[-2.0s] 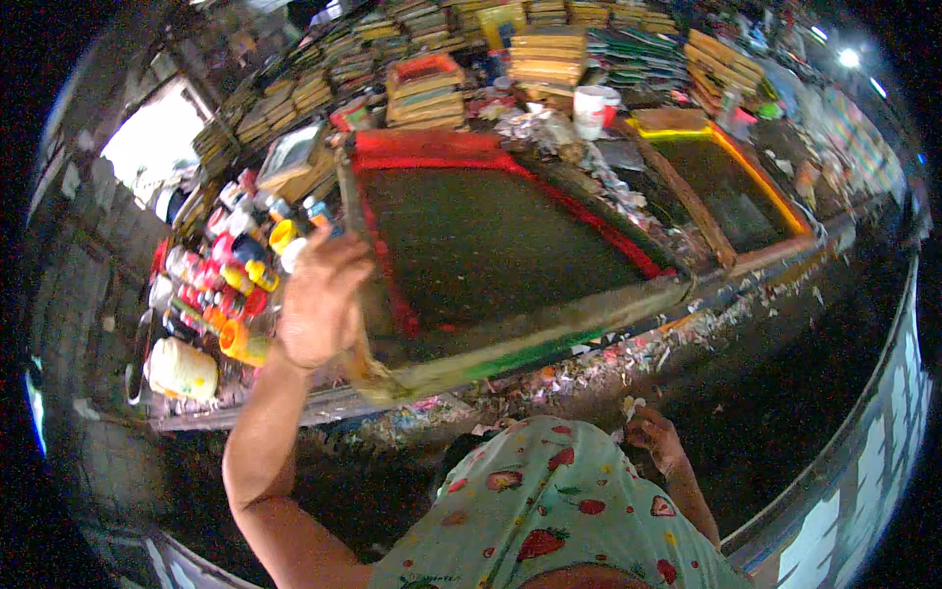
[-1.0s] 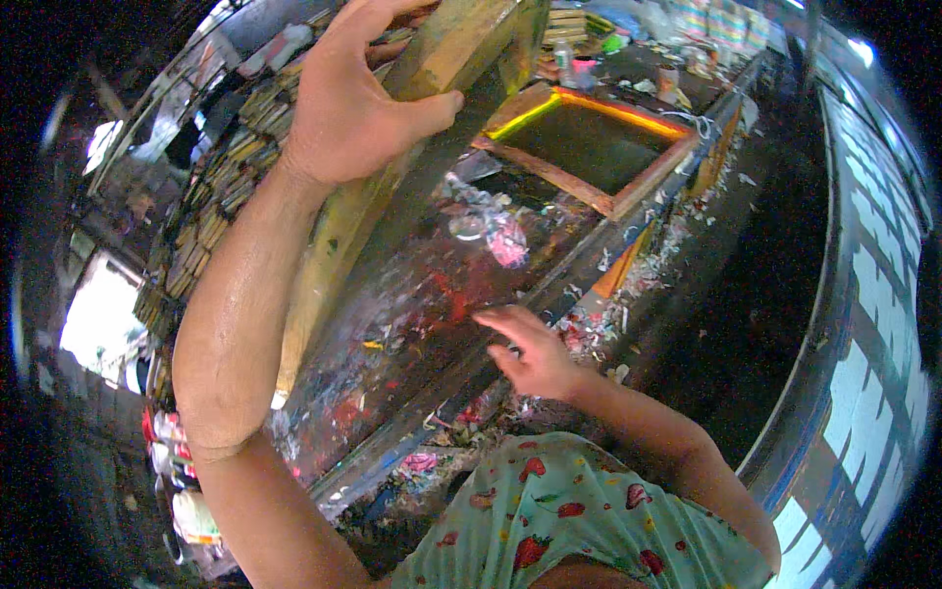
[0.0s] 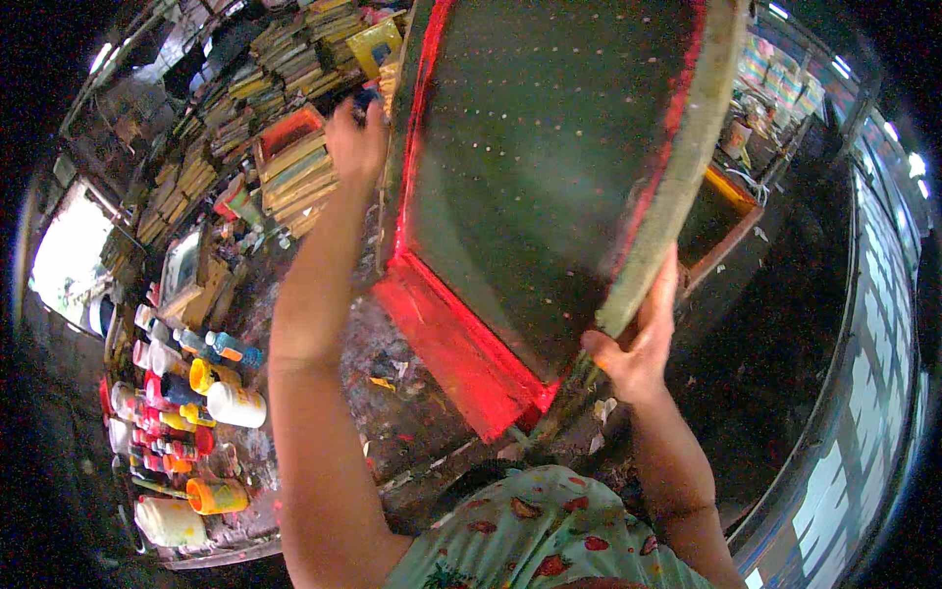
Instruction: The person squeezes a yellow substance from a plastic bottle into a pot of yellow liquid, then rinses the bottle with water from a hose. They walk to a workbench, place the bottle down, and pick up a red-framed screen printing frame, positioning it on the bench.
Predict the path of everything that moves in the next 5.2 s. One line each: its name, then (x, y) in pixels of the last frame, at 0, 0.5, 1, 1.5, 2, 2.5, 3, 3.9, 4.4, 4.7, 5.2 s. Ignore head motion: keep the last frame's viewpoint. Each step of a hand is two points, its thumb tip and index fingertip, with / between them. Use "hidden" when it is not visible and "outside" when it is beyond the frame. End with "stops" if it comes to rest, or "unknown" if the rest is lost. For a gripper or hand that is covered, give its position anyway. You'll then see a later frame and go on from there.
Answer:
red-edged wooden screen printing frame: (542, 184) (533, 129) (695, 206) (812, 249) (865, 281) (877, 279) (867, 226) (869, 194) (868, 180) stops
red ink-stained squeegee: (453, 353) (454, 342) (578, 365) (758, 358) (844, 292) (856, 269) (857, 222) (857, 184) (853, 168) stops
left hand: (383, 102)/(359, 100) (359, 173)/(382, 169) (467, 152)/(472, 153) (728, 162)/(700, 141) (830, 204)/(822, 200) (854, 219)/(847, 217) (846, 177)/(837, 177) (848, 159)/(846, 162) (850, 153)/(848, 156) (858, 160)/(857, 164) (858, 160)/(857, 164)
right hand: (582, 335)/(667, 230) (612, 290)/(671, 193) (801, 314)/(798, 235) (867, 334)/(864, 307) (901, 343)/(897, 339) (914, 319)/(912, 318) (909, 274)/(908, 273) (898, 220)/(899, 219) (891, 194)/(890, 194) (890, 192)/(890, 195) (884, 185)/(885, 188)

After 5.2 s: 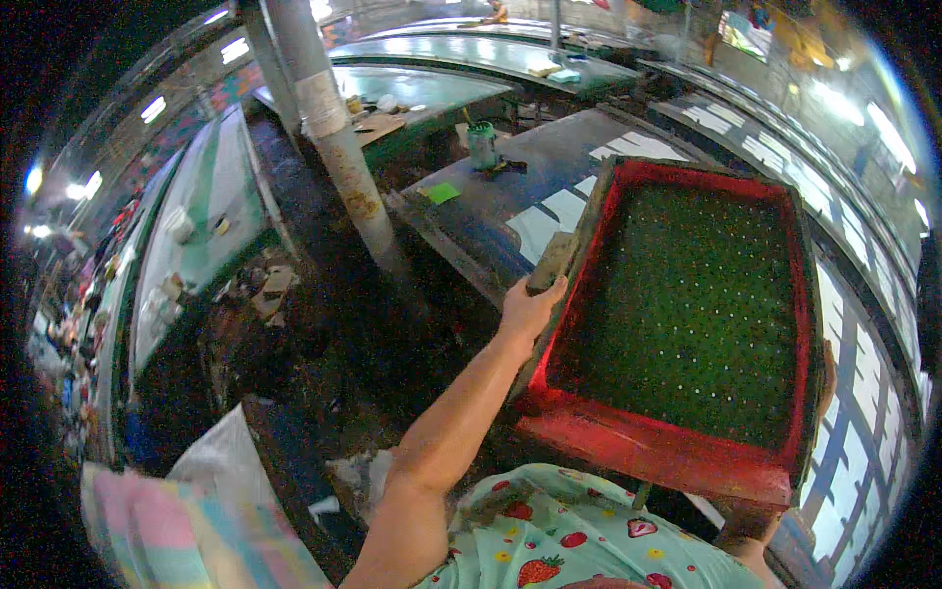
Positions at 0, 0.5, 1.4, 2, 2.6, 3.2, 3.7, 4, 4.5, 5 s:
red-edged wooden screen printing frame: (680, 317) (677, 316) (599, 245) (592, 265) (590, 271) (584, 251) stops
red ink-stained squeegee: (652, 452) (592, 426) (518, 307) (515, 327) (513, 334) (521, 287) stops
left hand: (567, 282)/(556, 281) (558, 229)/(552, 229) (514, 173)/(510, 175) (510, 193)/(506, 193) (511, 201)/(503, 200) (405, 225)/(429, 232) (357, 162)/(365, 168) (345, 171)/(357, 187) (356, 385)/(392, 389) (298, 272)/(313, 291)
right hand: (823, 345)/(812, 326) (800, 374)/(797, 357) (681, 281)/(685, 280) (675, 298)/(677, 297) (664, 308)/(681, 310) (637, 401)/(659, 400) (540, 383)/(556, 370) (516, 408)/(529, 389) (484, 381)/(494, 356) (481, 410)/(477, 396)

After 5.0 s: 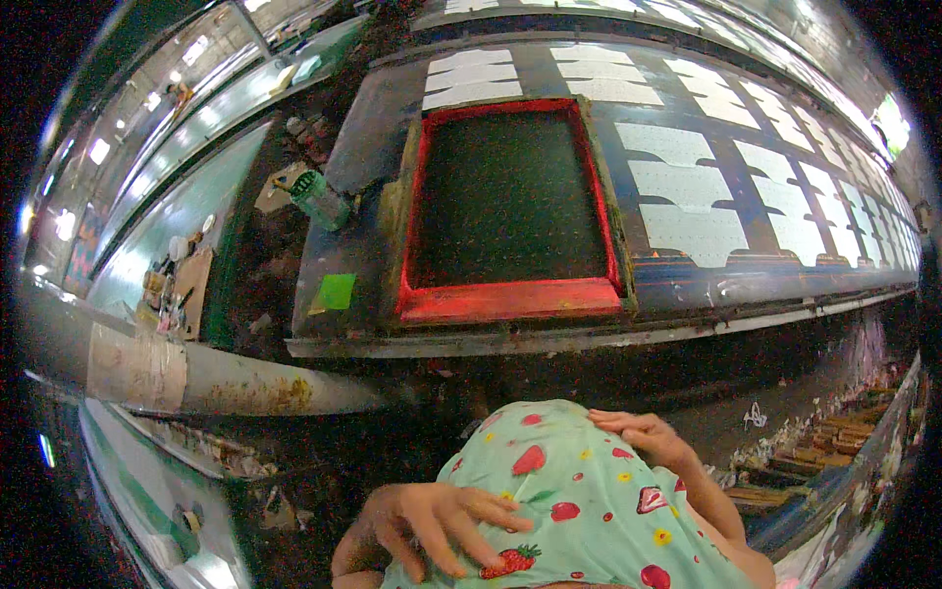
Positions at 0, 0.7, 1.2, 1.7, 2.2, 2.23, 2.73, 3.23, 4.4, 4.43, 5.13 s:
red ink-stained squeegee: (509, 299) (509, 299) (509, 299) (509, 299) (505, 303) (506, 303) (504, 282) (508, 265) (506, 180) (507, 175) (499, 110)
left hand: (418, 578)/(473, 577) (467, 573)/(559, 556) (555, 522)/(588, 493) (387, 279)/(378, 264) (395, 204)/(396, 218) (395, 205)/(392, 217) (401, 209)/(391, 216) (401, 209)/(387, 205) (392, 225)/(381, 221) stops
right hand: (622, 436)/(597, 427) (629, 417)/(578, 405) (596, 447)/(564, 422) (587, 357)/(582, 334) (539, 323)/(524, 300) (539, 321)/(524, 299) (540, 289)/(521, 274) (535, 277)/(519, 267) (518, 194)/(502, 185) (518, 184)/(503, 176) (509, 110)/(493, 104)

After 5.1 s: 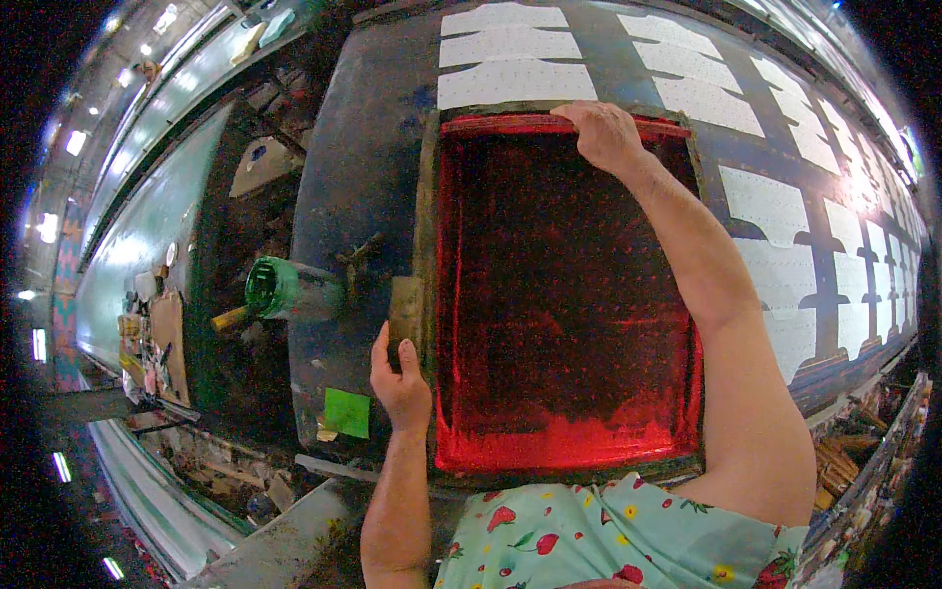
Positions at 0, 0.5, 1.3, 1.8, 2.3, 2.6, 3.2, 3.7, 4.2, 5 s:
red-edged wooden screen printing frame: (567, 287) (567, 287) (567, 287) (567, 287) (580, 297) (581, 299) (609, 296) (750, 292) (788, 296) (790, 310)
red ink-stained squeegee: (567, 124) (571, 130) (586, 418) (581, 460) (567, 435) (571, 449) (581, 453) (717, 427) (757, 416) (774, 408)
left hand: (404, 340)/(386, 322) (401, 337)/(389, 321) (437, 309)/(400, 309) (424, 296)/(380, 299) (409, 307)/(389, 306) (408, 313)/(387, 314) (401, 303)/(387, 296) (615, 305)/(590, 292) (699, 311)/(676, 305) (705, 304)/(671, 307)
right hand: (582, 125)/(557, 111) (581, 133)/(561, 118) (603, 431)/(580, 415) (571, 490)/(577, 459) (697, 394)/(710, 361) (687, 401)/(697, 376) (710, 402)/(717, 379) (796, 367)/(798, 351) (820, 358)/(820, 344) (790, 418)/(781, 406)

